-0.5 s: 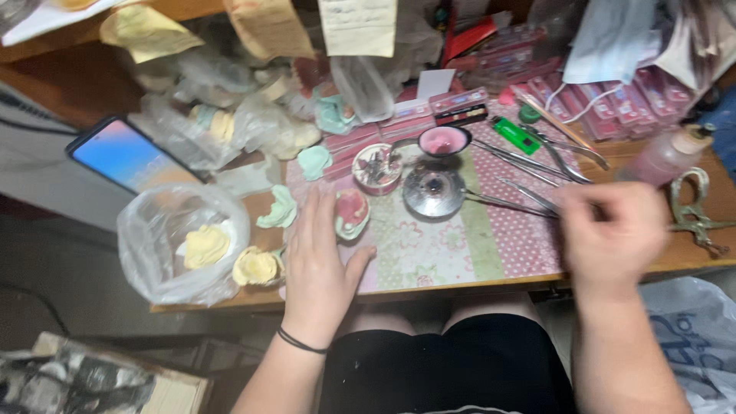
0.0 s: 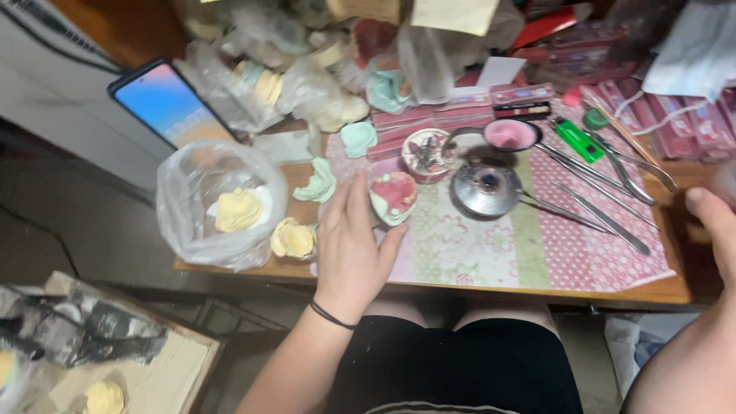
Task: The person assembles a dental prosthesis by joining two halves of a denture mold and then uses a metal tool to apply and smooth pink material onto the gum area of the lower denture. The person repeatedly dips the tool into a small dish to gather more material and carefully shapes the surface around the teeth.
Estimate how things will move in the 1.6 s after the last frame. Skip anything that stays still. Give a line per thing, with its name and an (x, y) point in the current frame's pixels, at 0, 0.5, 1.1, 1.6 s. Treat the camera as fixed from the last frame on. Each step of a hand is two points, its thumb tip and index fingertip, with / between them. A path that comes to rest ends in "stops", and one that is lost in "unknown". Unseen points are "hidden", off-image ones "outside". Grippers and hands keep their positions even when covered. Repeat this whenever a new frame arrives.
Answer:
plastic torch bottle with pink liquid: (727, 184) (444, 241) (424, 233) (423, 234)
left hand: (402, 224)/(360, 174) (393, 225)/(341, 171) stops
right hand: (693, 194)/(702, 191) (431, 270)/(464, 225) (411, 257)/(446, 221) (408, 256)/(444, 222)

